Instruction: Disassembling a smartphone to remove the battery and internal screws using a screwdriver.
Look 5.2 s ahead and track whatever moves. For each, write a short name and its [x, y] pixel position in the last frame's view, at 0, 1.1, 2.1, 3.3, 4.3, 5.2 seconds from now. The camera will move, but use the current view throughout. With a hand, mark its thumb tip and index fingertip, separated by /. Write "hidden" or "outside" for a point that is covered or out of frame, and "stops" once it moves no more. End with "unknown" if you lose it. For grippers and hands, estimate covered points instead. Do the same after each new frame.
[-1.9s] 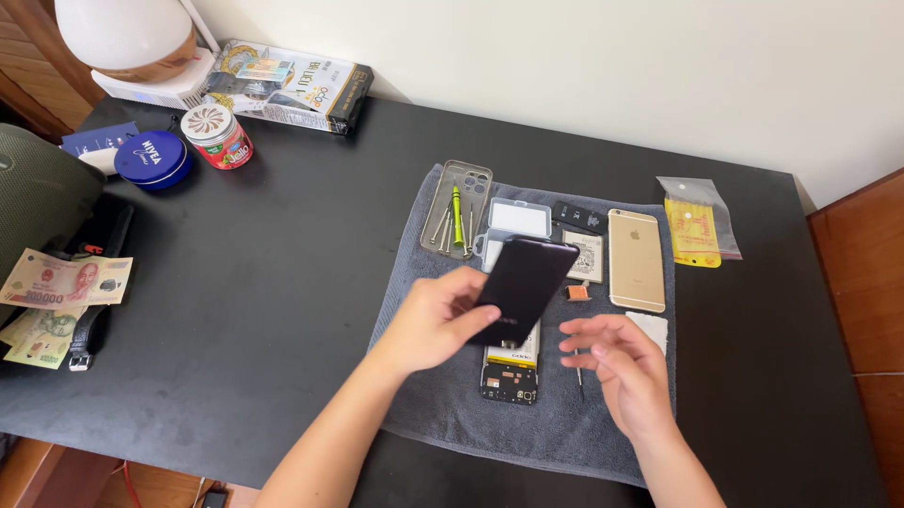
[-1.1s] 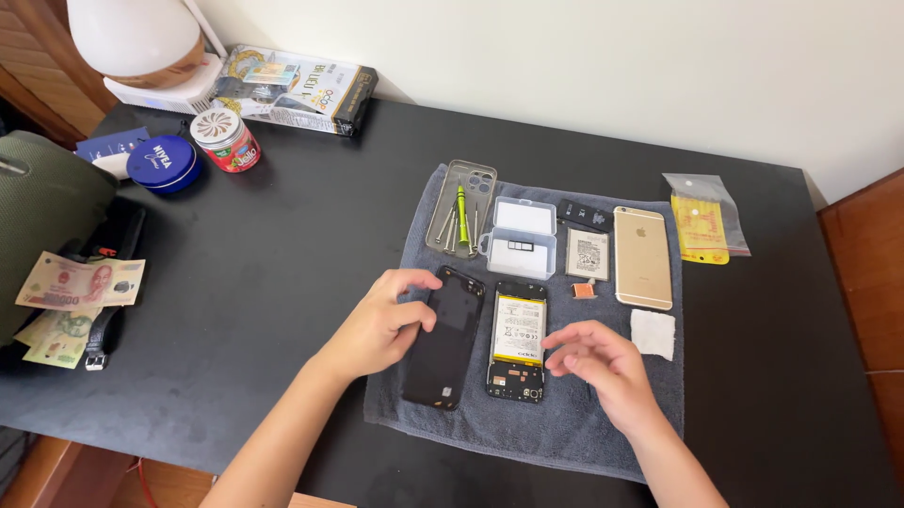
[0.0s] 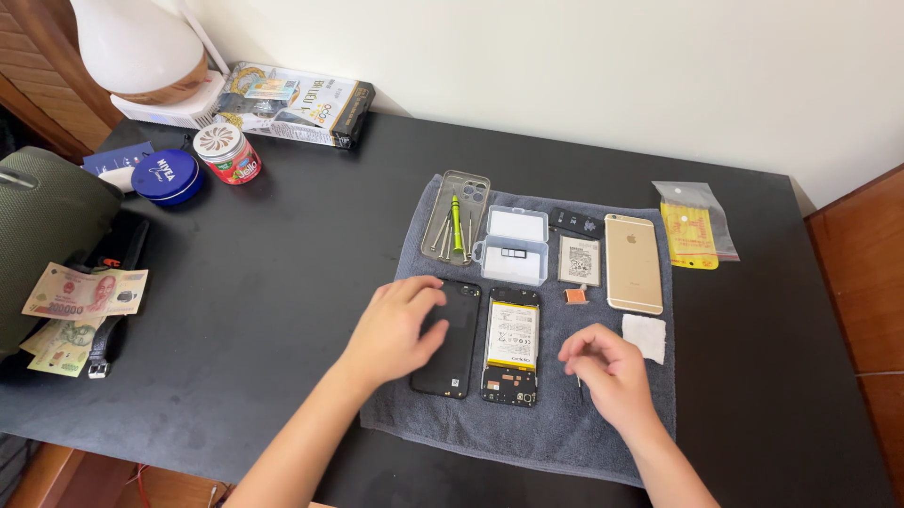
black smartphone body: [511, 346] [513, 344] [536, 368] [520, 364] [526, 364] [527, 361]
white battery with yellow edges: [513, 334] [515, 310] [518, 403] [520, 369] stops
left hand: [442, 325]/[441, 305] [514, 361]/[531, 366] [570, 377]/[553, 299] [482, 327]/[489, 261] [491, 429]/[515, 309] [499, 358]/[506, 335]
right hand: [574, 363]/[571, 362] [580, 349]/[581, 356] [594, 346]/[595, 355] [586, 340]/[587, 340] [550, 425]/[563, 370] [548, 422]/[557, 314]

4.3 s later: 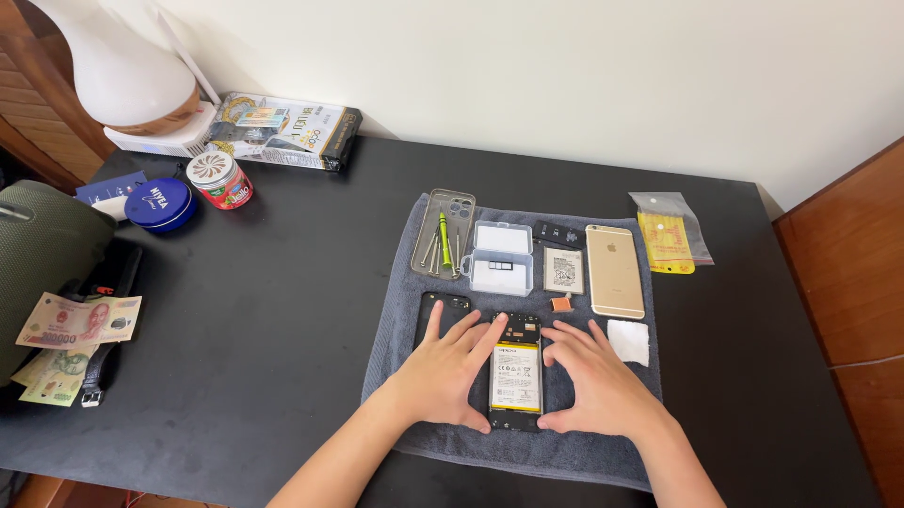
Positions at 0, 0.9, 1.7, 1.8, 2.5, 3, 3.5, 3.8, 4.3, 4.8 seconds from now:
left hand: [485, 436]/[502, 316] [489, 365]/[495, 343] [498, 340]/[501, 339] [500, 342]/[500, 340] [510, 399]/[512, 374] [511, 396]/[520, 374] [519, 387]/[520, 377] [510, 395]/[517, 375] [527, 380]/[522, 388] [520, 372]/[521, 382]
right hand: [541, 429]/[552, 375] [540, 426]/[543, 320] [530, 439]/[533, 322] [531, 439]/[532, 322] stops

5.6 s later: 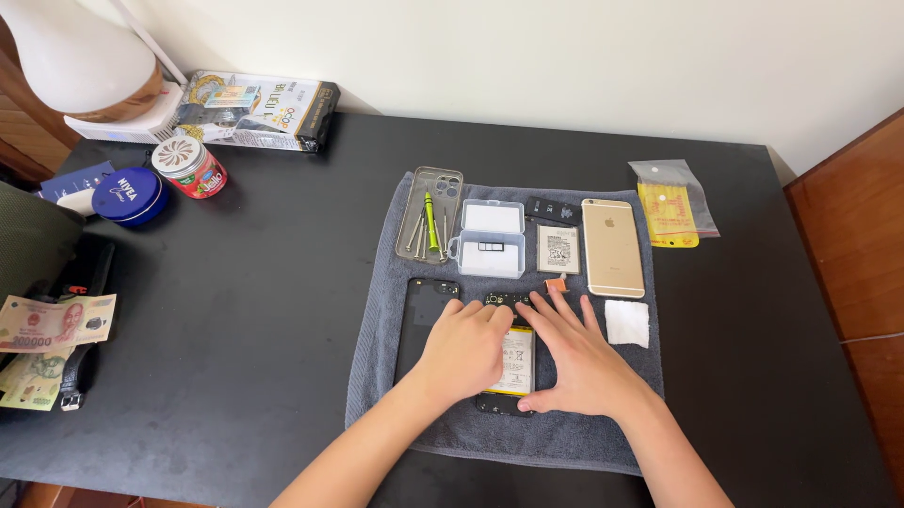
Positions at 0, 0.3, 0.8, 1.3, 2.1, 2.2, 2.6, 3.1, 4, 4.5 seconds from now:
white battery with yellow edges: [513, 361] [513, 361] [512, 365] [508, 366] [519, 318] [522, 318] [533, 319] [493, 238] [493, 254] [491, 254]
left hand: [490, 340]/[497, 333] [494, 343]/[508, 324] [503, 335]/[502, 324] [495, 338]/[509, 319] [488, 316]/[497, 284] [491, 317]/[499, 286] [482, 307]/[485, 287] [449, 288]/[455, 265] [451, 297]/[468, 266] [451, 293]/[462, 273]
right hand: [524, 412]/[520, 305] [524, 426]/[518, 309] [523, 427]/[518, 305] [525, 428]/[517, 308] [551, 332]/[543, 335] [552, 333]/[547, 329] [565, 318]/[562, 306] [526, 235]/[523, 223] [523, 240]/[514, 233] [543, 250]/[527, 236]

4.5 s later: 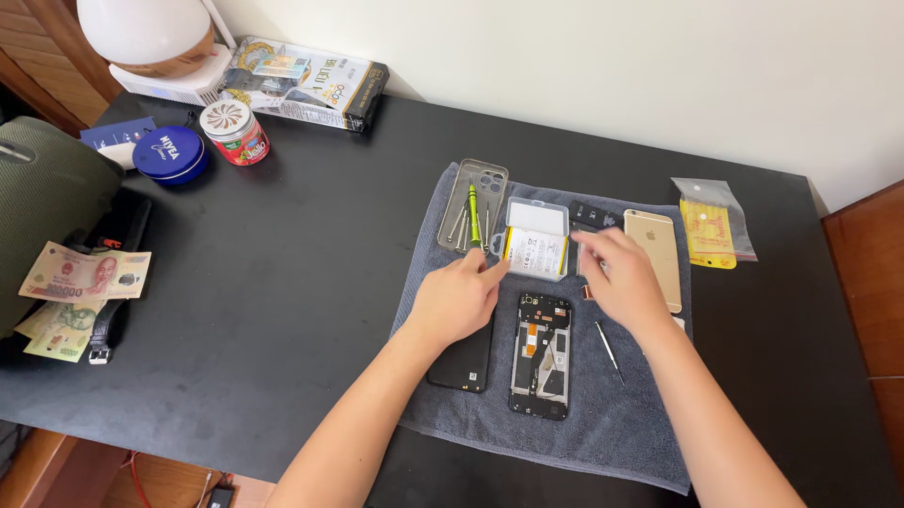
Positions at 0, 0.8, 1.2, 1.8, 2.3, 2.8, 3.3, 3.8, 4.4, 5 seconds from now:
small silver screwdriver: [609, 349] [607, 344] [610, 341] [635, 327] [595, 360] [600, 351] [599, 351] [602, 376] [579, 370] [599, 370]
left hand: [492, 287]/[504, 269] [507, 340]/[504, 336] [506, 365]/[522, 347] [520, 339]/[522, 337] [568, 359]/[565, 352] [564, 354]/[566, 344] [563, 354]/[563, 346] [590, 387]/[585, 386] [586, 385]/[580, 382] [583, 389]/[579, 389]
right hand: [587, 255]/[572, 239] [606, 354]/[605, 335] [606, 353]/[611, 347] [628, 333]/[624, 339] [588, 367]/[584, 368] [613, 351]/[609, 369] [604, 358]/[604, 362] [600, 381]/[601, 380] [587, 380]/[574, 363] [599, 370]/[601, 352]

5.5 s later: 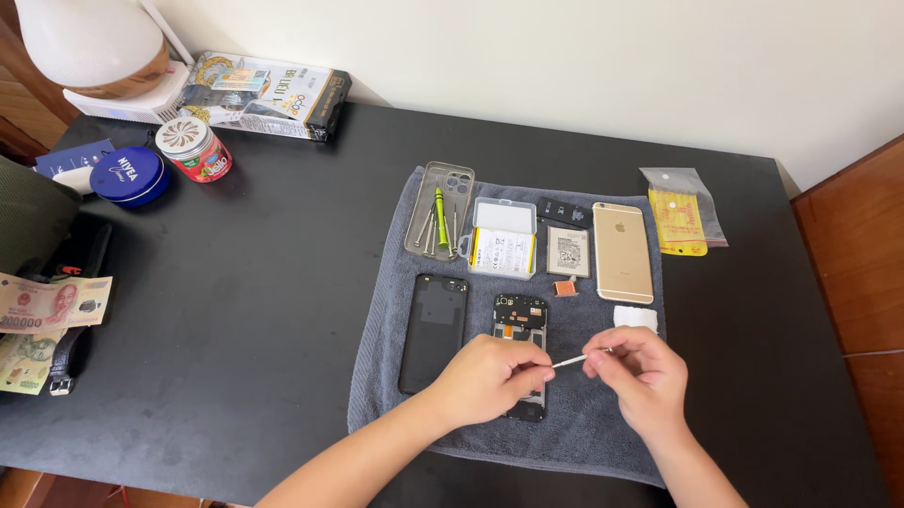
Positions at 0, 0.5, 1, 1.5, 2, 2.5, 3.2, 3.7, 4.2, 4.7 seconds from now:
black smartphone body: [520, 350] [520, 350] [520, 350] [520, 350] [515, 369] stops
small silver screwdriver: [575, 360] [577, 377] [590, 357] [587, 340] [592, 305] [555, 300] [554, 300] [552, 301] stops
left hand: [550, 375]/[548, 379] [553, 384]/[545, 387] [518, 330]/[512, 317] [500, 339]/[503, 286] [497, 345]/[510, 297] [495, 334]/[475, 319] [502, 340]/[480, 322] [499, 340]/[482, 317] [500, 340]/[491, 306] [500, 340]/[492, 306]
right hand: [593, 356]/[599, 349] [566, 385]/[563, 384] [574, 362]/[575, 363] [591, 335]/[582, 328] [584, 307]/[582, 304] [568, 291]/[558, 294] [559, 295]/[553, 299] [559, 293]/[552, 300] [554, 293]/[550, 301] [551, 292]/[542, 286]

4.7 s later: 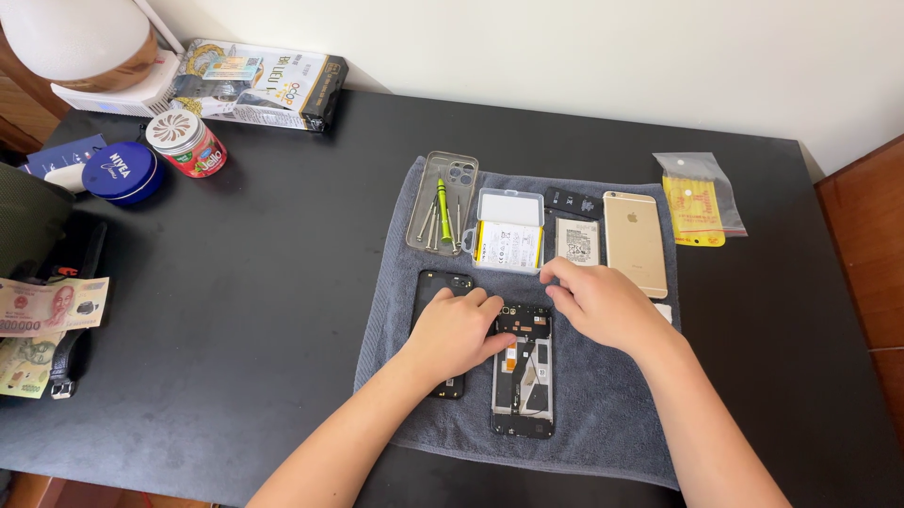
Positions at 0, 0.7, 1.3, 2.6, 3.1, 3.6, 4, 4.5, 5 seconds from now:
right hand: [560, 290]/[550, 283] [558, 295]/[551, 293] [557, 290]/[549, 284] [562, 297]/[560, 302] [553, 290]/[550, 289] stops

